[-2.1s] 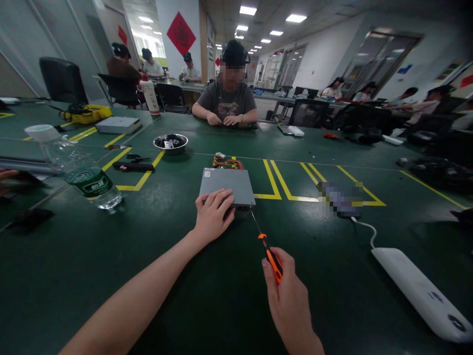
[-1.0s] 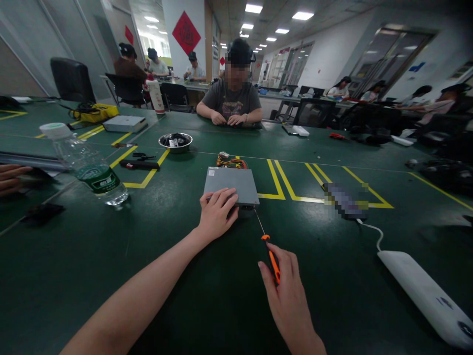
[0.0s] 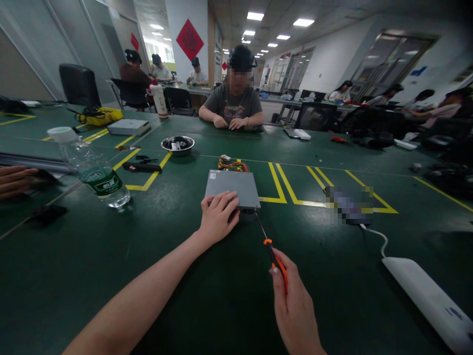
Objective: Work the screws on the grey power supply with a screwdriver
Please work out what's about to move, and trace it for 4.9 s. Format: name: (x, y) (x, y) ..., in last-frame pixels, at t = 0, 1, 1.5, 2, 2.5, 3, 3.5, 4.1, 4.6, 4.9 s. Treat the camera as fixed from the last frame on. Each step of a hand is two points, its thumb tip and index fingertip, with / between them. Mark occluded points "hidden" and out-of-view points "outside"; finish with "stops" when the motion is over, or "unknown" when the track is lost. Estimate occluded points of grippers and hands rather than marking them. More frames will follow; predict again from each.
orange and black screwdriver: (271, 250) (252, 250) (256, 248) (253, 247) (250, 248) (245, 250) (246, 252) (249, 254) (252, 252) (248, 255)
right hand: (276, 269)/(273, 250) (253, 272)/(253, 250) (259, 272)/(254, 249) (262, 278)/(246, 258) (244, 289)/(245, 276) (246, 289)/(242, 276) (246, 292)/(242, 279) (251, 282)/(243, 271) (257, 275)/(246, 267) (254, 277)/(242, 269)

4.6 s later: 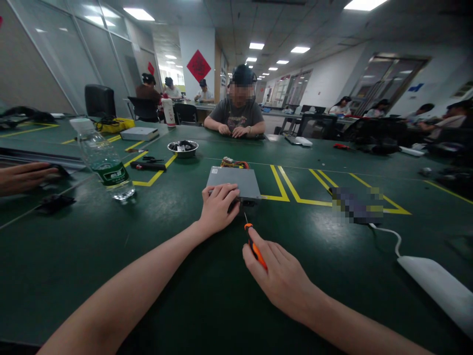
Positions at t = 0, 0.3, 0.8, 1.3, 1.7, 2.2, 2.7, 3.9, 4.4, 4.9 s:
orange and black screwdriver: (251, 234) (247, 237) (249, 233) (250, 232) (249, 232) (247, 237) (260, 241) (272, 227) (267, 232) (265, 235)
right hand: (256, 256)/(245, 248) (253, 259)/(241, 250) (251, 259)/(241, 250) (249, 260)/(243, 252) (250, 258)/(241, 252) (250, 259)/(242, 255) (264, 268)/(258, 266) (277, 247)/(268, 241) (263, 260)/(259, 243) (262, 264)/(257, 254)

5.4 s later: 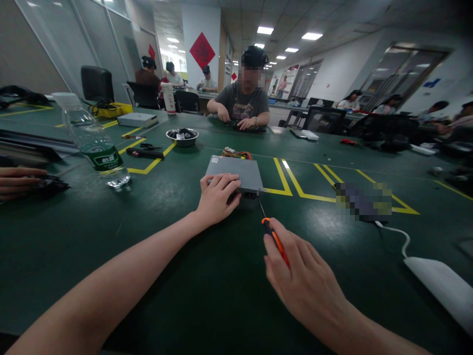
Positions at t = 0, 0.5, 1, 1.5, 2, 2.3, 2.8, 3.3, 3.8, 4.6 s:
orange and black screwdriver: (268, 229) (266, 231) (273, 224) (271, 226) (265, 231) (264, 231) (263, 231) (264, 232) (253, 230) (250, 230)
right hand: (274, 254)/(264, 239) (278, 256)/(260, 241) (271, 250)/(266, 238) (277, 250)/(267, 237) (272, 254)/(259, 243) (273, 253)/(260, 244) (264, 259)/(253, 253) (264, 259)/(255, 254) (255, 260)/(248, 256) (252, 259)/(245, 255)

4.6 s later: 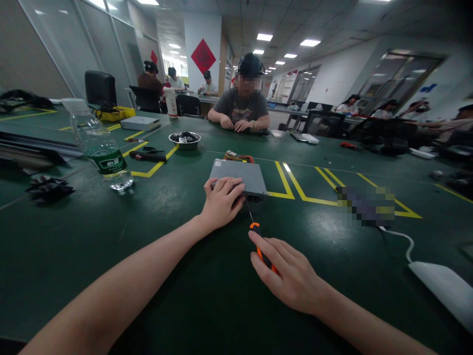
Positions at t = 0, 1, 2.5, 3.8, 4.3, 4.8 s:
orange and black screwdriver: (256, 234) (253, 230) (260, 225) (255, 230) (251, 231) (250, 230)
right hand: (259, 264)/(252, 260) (250, 261)/(239, 248) (262, 250)/(251, 239) (258, 257)/(247, 244) (255, 259)/(242, 250) (250, 258)/(236, 249)

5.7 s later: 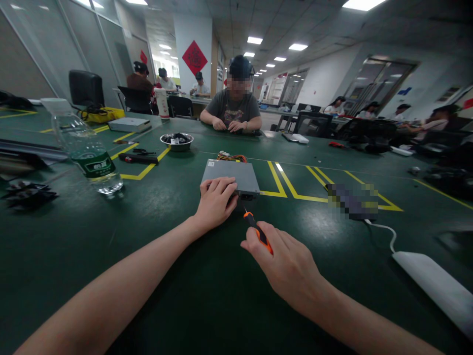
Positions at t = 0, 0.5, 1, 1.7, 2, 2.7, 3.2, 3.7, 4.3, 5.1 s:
orange and black screwdriver: (251, 222) (248, 228) (246, 226) (260, 227) (258, 229) (263, 224) (265, 223) (286, 224) (277, 226) (276, 230)
left hand: (236, 196)/(239, 188) (236, 197)/(240, 189) (237, 195)/(241, 188) (245, 196)/(248, 189) stops
right hand: (256, 243)/(246, 236) (254, 250)/(243, 239) (249, 251)/(237, 242) (260, 249)/(256, 247) (262, 257)/(252, 248) (264, 250)/(259, 240) (270, 250)/(265, 243) (290, 245)/(287, 241) (280, 252)/(270, 243) (282, 253)/(270, 239)

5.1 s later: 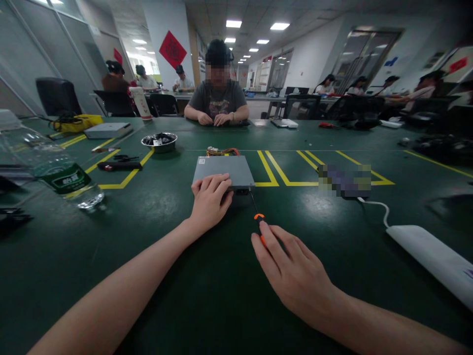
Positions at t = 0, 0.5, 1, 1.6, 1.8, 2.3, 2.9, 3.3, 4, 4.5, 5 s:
orange and black screwdriver: (261, 225) (265, 222) (267, 220) (266, 220) (262, 224) (263, 222) (264, 223) (262, 223) (264, 221) (263, 225) (251, 225)
right hand: (269, 249)/(255, 236) (271, 243)/(260, 231) (272, 242)/(262, 233) (268, 242)/(263, 230) (272, 248)/(256, 235) (272, 245)/(259, 233) (264, 248)/(259, 239) (270, 245)/(256, 240) (273, 240)/(261, 233) (265, 251)/(257, 247) (257, 253)/(249, 248)

